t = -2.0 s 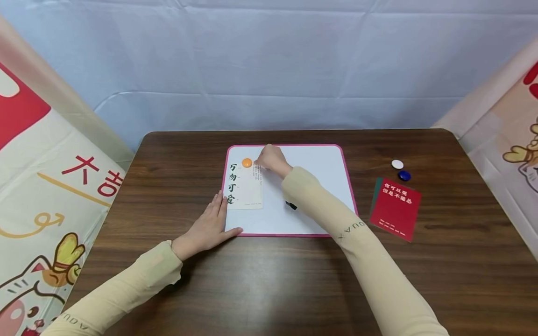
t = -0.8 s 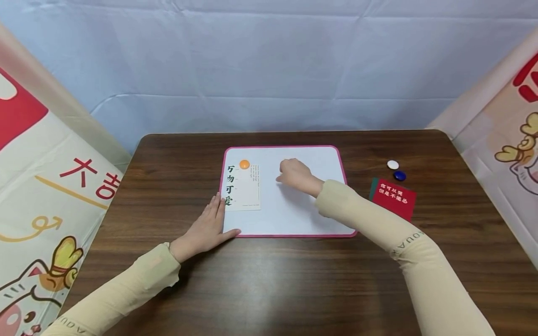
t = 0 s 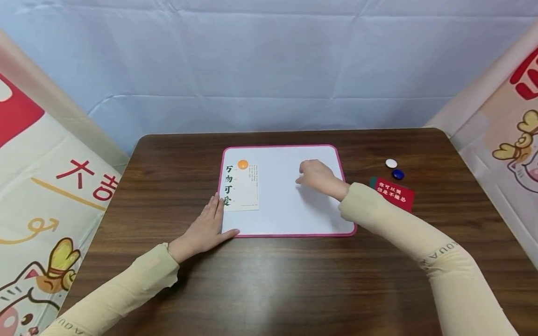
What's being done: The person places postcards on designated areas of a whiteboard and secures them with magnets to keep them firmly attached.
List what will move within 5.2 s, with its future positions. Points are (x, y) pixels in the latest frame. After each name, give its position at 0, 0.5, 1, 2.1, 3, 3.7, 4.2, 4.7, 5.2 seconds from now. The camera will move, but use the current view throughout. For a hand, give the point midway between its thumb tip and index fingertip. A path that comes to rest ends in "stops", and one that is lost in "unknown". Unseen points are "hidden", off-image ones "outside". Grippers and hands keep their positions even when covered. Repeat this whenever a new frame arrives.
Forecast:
red postcard: (394, 196) (394, 196) (394, 196) (394, 196) (394, 196) (394, 196) (398, 208) stops
right hand: (306, 177) (320, 176) (333, 178) (372, 180) (401, 190) (413, 202) (408, 204) (406, 205) (415, 198)

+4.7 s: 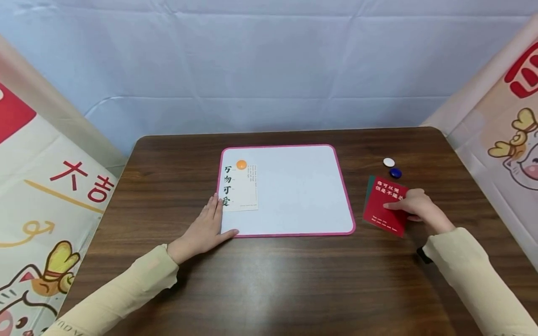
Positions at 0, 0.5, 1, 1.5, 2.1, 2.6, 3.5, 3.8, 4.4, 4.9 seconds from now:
red postcard: (387, 206) (387, 207) (394, 206) (395, 196) (384, 189) (371, 185) (342, 177) (332, 178) (318, 178) (307, 178)
right hand: (403, 204) (412, 196) (412, 196) (403, 195) (394, 184) (381, 181) (354, 174) (344, 173) (330, 172) (320, 174)

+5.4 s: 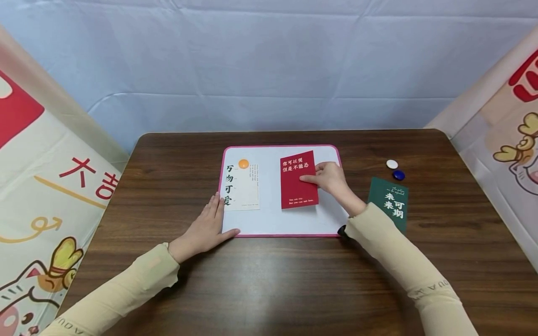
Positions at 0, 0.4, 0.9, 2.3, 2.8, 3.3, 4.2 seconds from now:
red postcard: (298, 180) (293, 181) (287, 181) (283, 184) stops
right hand: (313, 175) (307, 175) (300, 175) (296, 180) stops

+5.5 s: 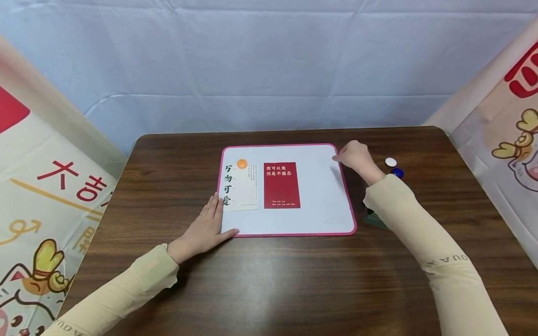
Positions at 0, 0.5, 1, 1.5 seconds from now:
right hand: (343, 160) (356, 157) (371, 155) (385, 152)

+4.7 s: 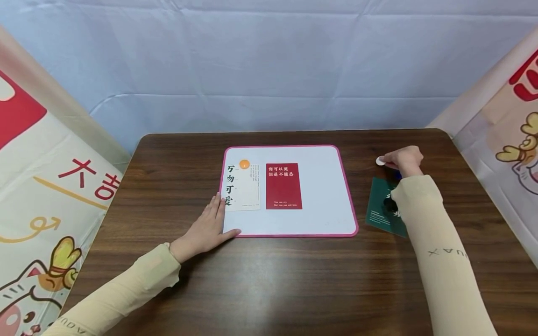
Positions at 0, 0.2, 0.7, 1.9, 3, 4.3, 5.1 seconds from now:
white round magnet: (381, 161) (376, 158) (362, 154) (327, 146) (300, 154) (283, 160) (282, 161)
right hand: (393, 154) (389, 153) (370, 149) (333, 146) (306, 151) (290, 157) (290, 158)

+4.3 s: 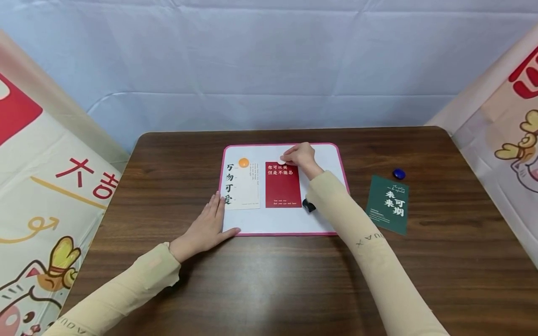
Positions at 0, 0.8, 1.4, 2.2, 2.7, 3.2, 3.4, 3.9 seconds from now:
right hand: (290, 155) (289, 157) (296, 161) (319, 167) (331, 169) (347, 170) (351, 170) (367, 173)

